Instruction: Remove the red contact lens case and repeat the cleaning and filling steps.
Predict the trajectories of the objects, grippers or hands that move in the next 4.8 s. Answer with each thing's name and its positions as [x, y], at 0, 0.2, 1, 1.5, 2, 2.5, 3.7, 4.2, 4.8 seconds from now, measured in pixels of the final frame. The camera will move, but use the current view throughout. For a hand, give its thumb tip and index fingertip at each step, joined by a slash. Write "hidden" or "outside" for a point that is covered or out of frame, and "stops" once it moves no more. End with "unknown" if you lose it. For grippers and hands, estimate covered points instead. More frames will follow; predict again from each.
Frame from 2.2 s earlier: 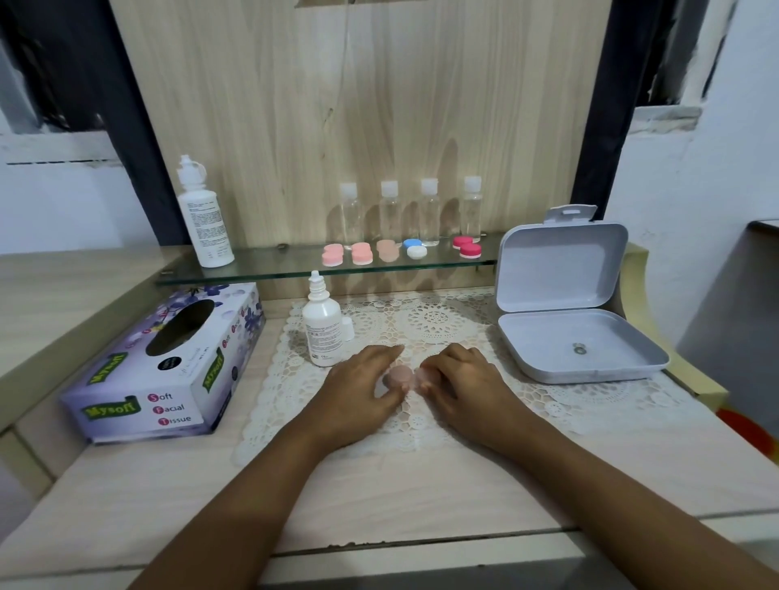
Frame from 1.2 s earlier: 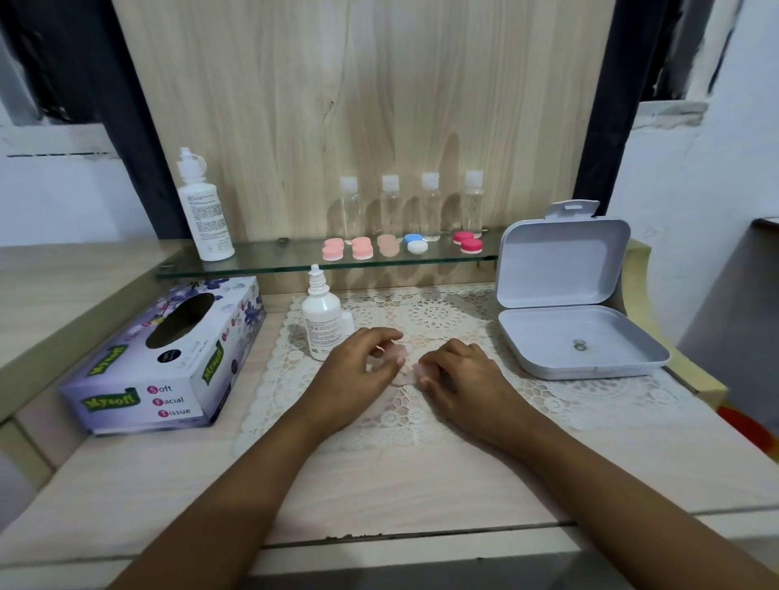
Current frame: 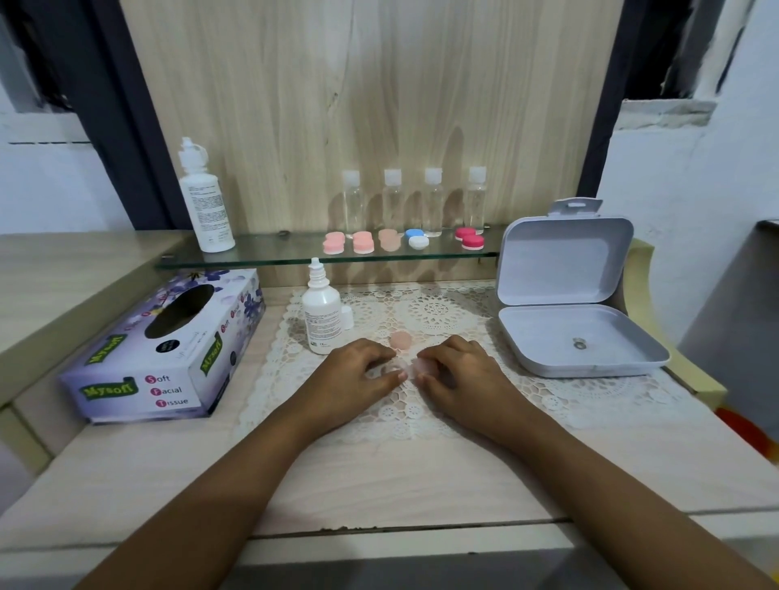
clear contact lens case base: [409, 369] [409, 370] [408, 370] [409, 370] [409, 369] [408, 370] [410, 371] [410, 371] [423, 351]
peach lens case cap: [425, 365] [423, 365] [422, 367] [425, 365] [424, 364] [425, 365] [431, 349] [429, 343] [431, 342]
left hand: [407, 368]/[401, 349] [404, 369]/[401, 359] [405, 374]/[406, 364] [404, 373]/[405, 361] [406, 372]/[405, 364] [405, 372]/[406, 363] [404, 371]/[405, 365] [406, 371]/[407, 363] [411, 372]/[398, 333]
right hand: [414, 372]/[414, 359] [409, 373]/[412, 352] [415, 376]/[410, 360] [414, 370]/[410, 342] [409, 370]/[413, 343] [410, 368]/[416, 336] [439, 345]/[431, 349] [433, 345]/[433, 334] [434, 357]/[437, 341]

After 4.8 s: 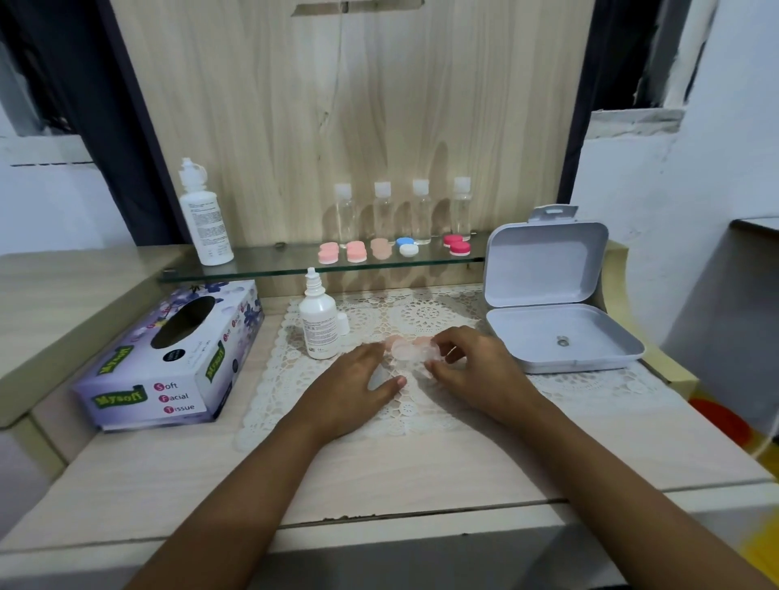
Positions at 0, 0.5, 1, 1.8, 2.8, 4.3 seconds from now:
clear contact lens case base: [415, 353] [526, 316] [488, 325] [427, 339] [406, 369] [405, 371]
left hand: [405, 373]/[392, 337] [402, 372]/[390, 344] [400, 374]/[390, 346] [400, 369]/[393, 342] [216, 270]/[224, 265] [188, 330]/[198, 331]
right hand: [426, 358]/[428, 343] [523, 326]/[536, 314] [594, 328]/[563, 323] [441, 345]/[442, 323] [419, 372]/[420, 361] [419, 373]/[420, 362]

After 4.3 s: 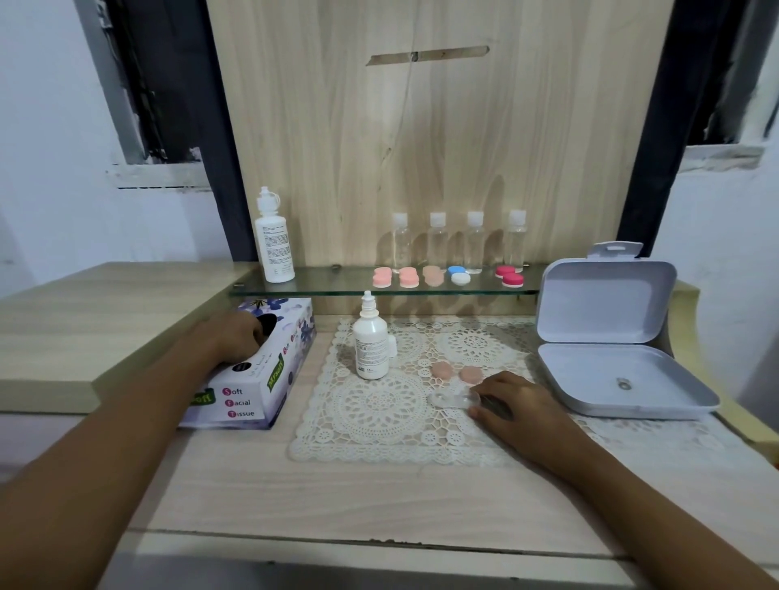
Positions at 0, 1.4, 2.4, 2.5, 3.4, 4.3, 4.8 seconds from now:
white tissue: hidden [348, 302] [442, 388] stops
left hand: [251, 341]/[258, 342] [348, 287]/[345, 312] [444, 400]/[452, 391] [442, 395]/[451, 386] [437, 396]/[445, 393] [443, 397]/[449, 390] [439, 393]/[440, 391]

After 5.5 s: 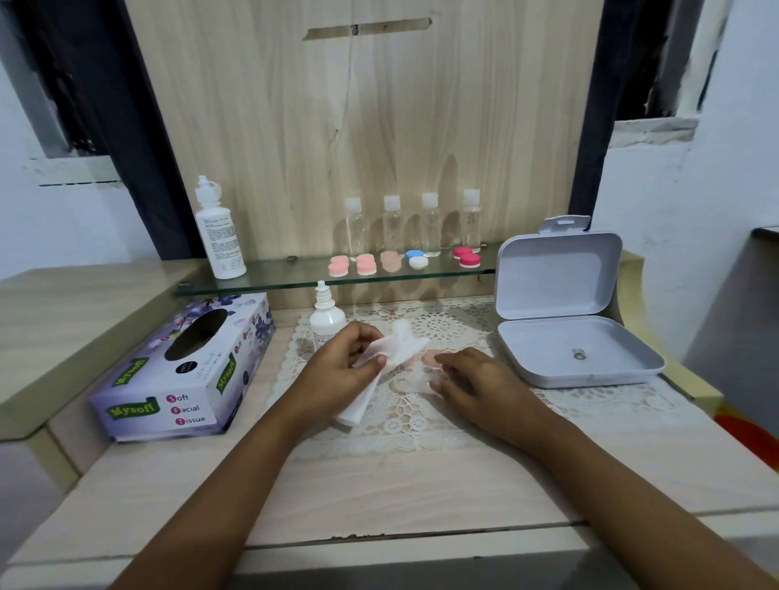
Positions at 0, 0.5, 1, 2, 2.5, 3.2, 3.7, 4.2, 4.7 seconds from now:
clear contact lens case base: [416, 384] [416, 384] [416, 384] [413, 389] [413, 390] [413, 390] [413, 391] [415, 381] [415, 368]
white tissue: [382, 365] [406, 378] [450, 395] [430, 393] [426, 390] [427, 392] [428, 393] [436, 390] [445, 385]
left hand: [385, 355]/[386, 344] [415, 370]/[407, 355] [399, 363]/[402, 354] [417, 390]/[407, 379] [416, 391]/[406, 379] [416, 392]/[407, 383] [416, 391]/[407, 382] [411, 370]/[404, 387] [421, 382]/[416, 353]
right hand: [431, 376]/[429, 352] [423, 374]/[437, 374] [438, 355]/[454, 360] [435, 390]/[433, 394] [437, 396]/[443, 398] [438, 398]/[437, 393] [435, 388]/[432, 382] [431, 372]/[428, 361] [429, 365]/[434, 356]

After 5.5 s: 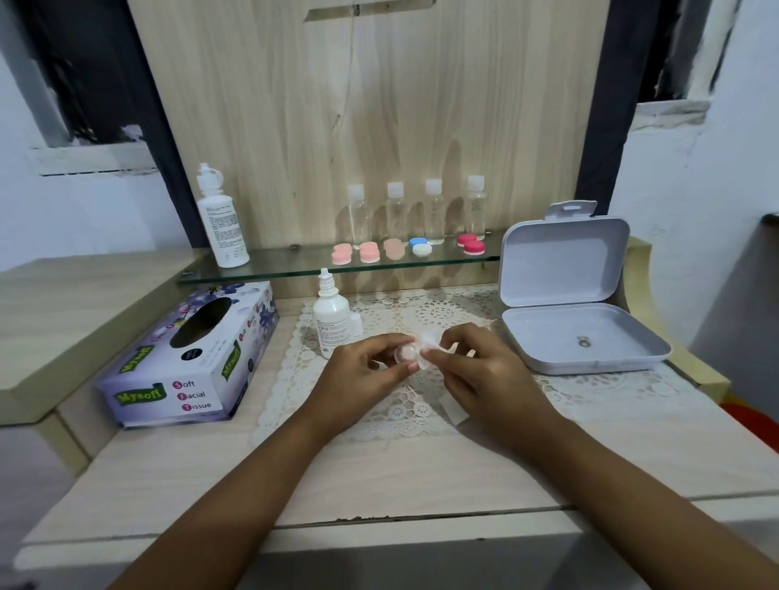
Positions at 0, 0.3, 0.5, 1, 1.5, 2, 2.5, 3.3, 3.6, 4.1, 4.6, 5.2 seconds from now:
clear contact lens case base: [417, 353] [416, 350] [415, 348] [414, 352] [402, 361] [404, 362] [418, 360] [413, 349] [411, 347] [415, 348] [413, 357] [409, 367]
white tissue: [441, 362] [442, 362] [447, 356] [436, 355] [407, 355] [407, 357] [433, 355] [433, 347] [429, 347] [449, 350] [434, 355] [444, 349]
left hand: [417, 365]/[421, 337] [415, 360]/[417, 335] [415, 358]/[415, 332] [419, 363]/[423, 339] [424, 372]/[428, 362] [422, 374]/[429, 357] [419, 370]/[419, 341] [413, 358]/[413, 332] [412, 356]/[412, 330] [413, 358]/[417, 334] [409, 355]/[416, 344] [397, 364]/[402, 350]
right hand: [446, 362]/[426, 349] [453, 357]/[434, 346] [459, 349]/[441, 338] [442, 361]/[418, 344] [429, 364]/[413, 354] [432, 364]/[413, 357] [451, 355]/[436, 345] [461, 347]/[446, 328] [460, 351]/[440, 338] [449, 342]/[438, 333] [436, 373]/[432, 363] [463, 383]/[439, 335]

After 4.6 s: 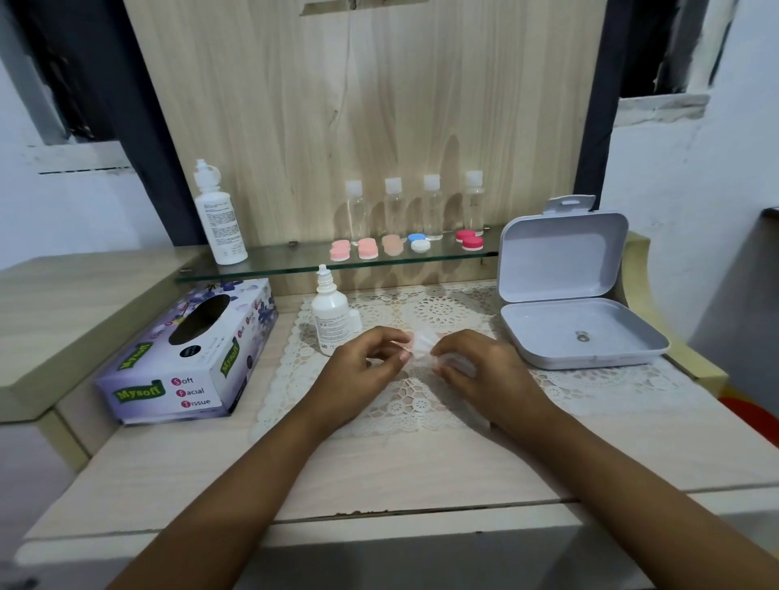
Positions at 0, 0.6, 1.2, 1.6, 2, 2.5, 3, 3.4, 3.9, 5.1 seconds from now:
clear contact lens case base: [411, 353] [408, 363] [404, 367] [404, 367] hidden hidden hidden hidden hidden hidden
white tissue: [432, 350] [443, 345] [450, 350] [449, 335] [360, 344] [10, 505] outside outside outside hidden
left hand: [408, 351]/[415, 340] [396, 360]/[401, 346] [408, 374]/[394, 347] [407, 378]/[388, 345] [292, 438]/[284, 371] outside outside outside outside outside
right hand: [435, 368]/[431, 358] [461, 379]/[438, 331] [465, 363]/[449, 356] [470, 354]/[452, 348] [370, 369]/[363, 352] [31, 536]/[20, 510] outside outside outside outside

